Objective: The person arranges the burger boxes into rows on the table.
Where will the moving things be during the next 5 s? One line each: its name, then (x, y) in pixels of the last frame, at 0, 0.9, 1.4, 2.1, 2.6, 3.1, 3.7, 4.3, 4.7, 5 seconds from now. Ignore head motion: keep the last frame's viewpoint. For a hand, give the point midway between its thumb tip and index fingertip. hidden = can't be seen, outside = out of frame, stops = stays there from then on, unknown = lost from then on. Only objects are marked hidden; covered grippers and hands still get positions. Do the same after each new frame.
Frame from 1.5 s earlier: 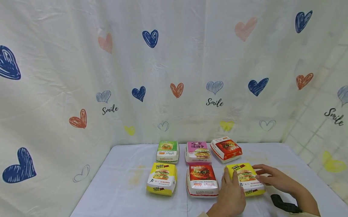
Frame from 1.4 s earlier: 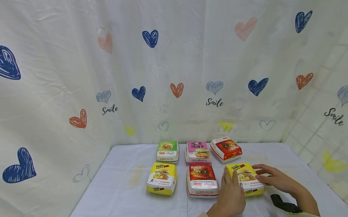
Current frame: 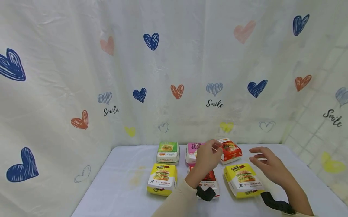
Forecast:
right hand: (254, 155) (243, 149) stops

